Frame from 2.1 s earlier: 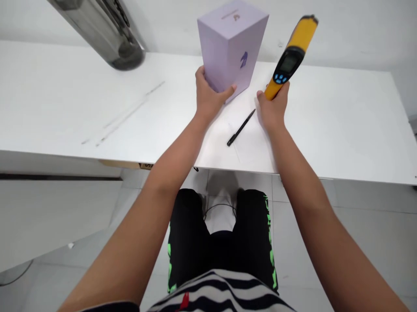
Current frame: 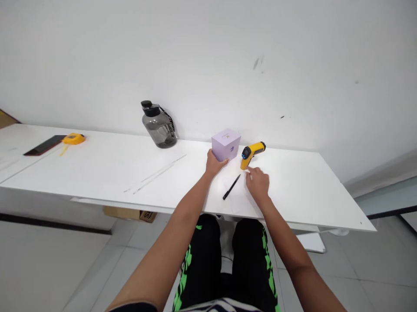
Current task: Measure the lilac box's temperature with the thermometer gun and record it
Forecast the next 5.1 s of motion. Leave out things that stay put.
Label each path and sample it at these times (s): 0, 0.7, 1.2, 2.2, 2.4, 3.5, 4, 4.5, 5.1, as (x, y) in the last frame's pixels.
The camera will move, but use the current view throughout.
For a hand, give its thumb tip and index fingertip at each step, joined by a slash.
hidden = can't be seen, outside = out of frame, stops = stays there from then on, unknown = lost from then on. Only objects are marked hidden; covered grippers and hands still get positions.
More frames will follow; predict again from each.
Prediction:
black pen: (231, 187) (247, 191) (248, 191) (240, 192) (233, 185) (236, 192) (245, 193) stops
left hand: (228, 160)/(214, 149) (228, 181)/(220, 166) (230, 182)/(225, 172) stops
right hand: (248, 172)/(246, 166) (240, 183)/(239, 183) (240, 180)/(236, 192) (235, 186)/(232, 183) (239, 187)/(233, 175) (235, 187)/(237, 185) (234, 185)/(232, 196) (231, 188)/(231, 197) (232, 188)/(232, 198)

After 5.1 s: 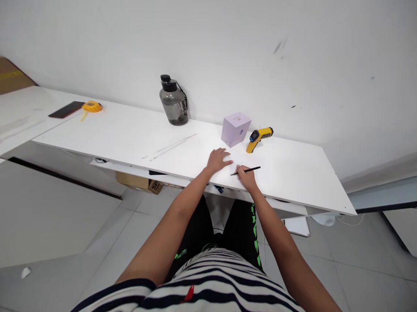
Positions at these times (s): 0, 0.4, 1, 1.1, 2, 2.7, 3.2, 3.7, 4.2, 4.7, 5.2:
black pen: (246, 171) (247, 171) (246, 171) (246, 170) (248, 170) (247, 170) (250, 170) (249, 171) (241, 170) (238, 164) (238, 160)
right hand: (237, 166)/(236, 174) (237, 166)/(236, 174) (238, 166)/(236, 174) (238, 166)/(236, 174) (239, 165)/(237, 173) (238, 166)/(237, 174) (244, 160)/(238, 167) (244, 160)/(237, 164) (240, 164)/(241, 160) (244, 164)/(244, 157) (247, 161)/(248, 159)

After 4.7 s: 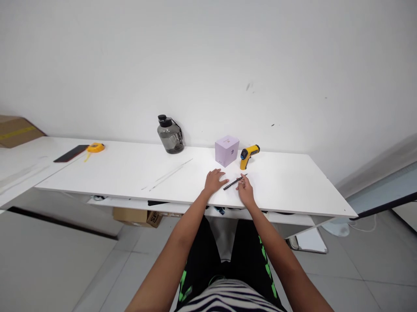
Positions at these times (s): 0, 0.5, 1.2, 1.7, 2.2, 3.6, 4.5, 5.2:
yellow thermometer gun: (248, 154) (248, 154) (248, 154) (248, 154) (245, 150) (236, 156) (239, 154) (239, 154)
black pen: (235, 182) (234, 178) (235, 175) (234, 172) stops
left hand: (228, 180)/(225, 174) (224, 176)/(224, 173) (223, 178)/(223, 175) (223, 176)/(219, 169) (227, 164)/(215, 157) (226, 163)/(218, 157) stops
right hand: (239, 181)/(240, 174) (242, 178)/(243, 175) (239, 179)/(238, 176) (240, 167)/(254, 159) (238, 158)/(247, 152) (231, 160)/(231, 161) (232, 158)/(236, 160) (232, 158)/(236, 160)

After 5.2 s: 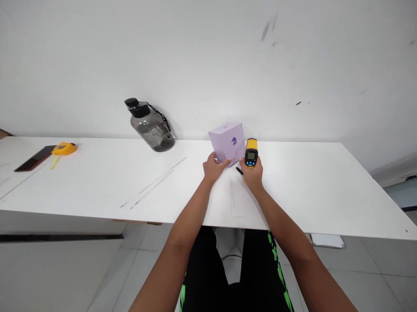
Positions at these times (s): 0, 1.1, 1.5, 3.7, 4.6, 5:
yellow thermometer gun: (251, 153) (248, 154) (247, 156) (273, 147) (267, 163) (264, 169)
left hand: (230, 159)/(221, 156) (231, 159)/(220, 155) (232, 159)/(221, 156) (229, 159)/(218, 152) (238, 171)/(232, 173) (238, 171)/(232, 174)
right hand: (240, 158)/(246, 159) (238, 159)/(243, 160) (237, 160)/(242, 160) (261, 159)/(269, 140) (266, 164)/(271, 159) (260, 173)/(260, 172)

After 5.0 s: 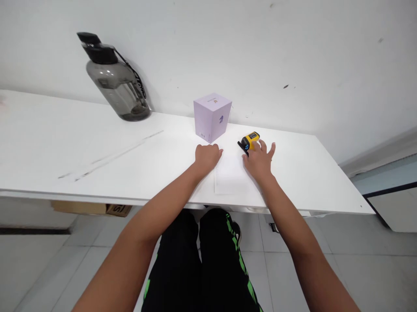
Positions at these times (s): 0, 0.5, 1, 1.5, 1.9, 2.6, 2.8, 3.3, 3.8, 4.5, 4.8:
black pen: (243, 149) (249, 133) (247, 177) (242, 179) (241, 179) (242, 176) (243, 175) (242, 176) (243, 176) (246, 181) (226, 164)
left hand: (221, 149)/(214, 154) (221, 147)/(216, 154) (226, 146)/(222, 152) (236, 148)/(230, 155) (236, 146)/(231, 152) (228, 158)/(225, 138) (226, 159)/(226, 148) (226, 158)/(218, 160) (227, 160)/(223, 158) (227, 147)/(223, 147) (216, 130)/(204, 119)
right hand: (244, 154)/(243, 154) (250, 143)/(246, 141) (236, 166)/(224, 185) (216, 178)/(228, 191) (216, 176)/(231, 190) (219, 175)/(230, 188) (220, 174)/(229, 187) (218, 173)/(230, 187) (218, 174)/(230, 187) (223, 166)/(223, 174) (233, 165)/(232, 151)

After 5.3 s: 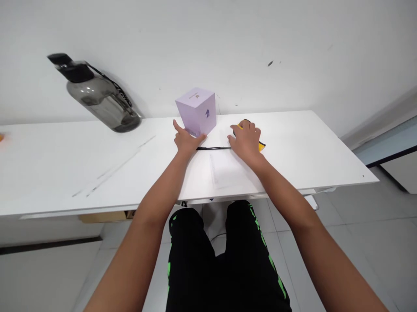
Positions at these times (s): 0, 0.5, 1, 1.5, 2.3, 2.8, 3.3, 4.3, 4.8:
lilac box: (197, 112) (192, 113) (196, 113) (205, 117) (208, 118) (209, 119) (210, 120) (214, 125) (213, 121)
yellow thermometer gun: (246, 133) (244, 133) (237, 132) (228, 130) (230, 130) (229, 131) (229, 133) (233, 134) (235, 134)
left hand: (204, 136)/(175, 119) (200, 128)/(189, 129) (202, 131)/(189, 130) (208, 138)/(195, 127) (210, 140)/(198, 129) (210, 139)/(198, 130) (212, 140)/(199, 131) (212, 146)/(198, 131) (212, 144)/(197, 130)
right hand: (229, 137)/(230, 130) (231, 135)/(245, 121) unknown

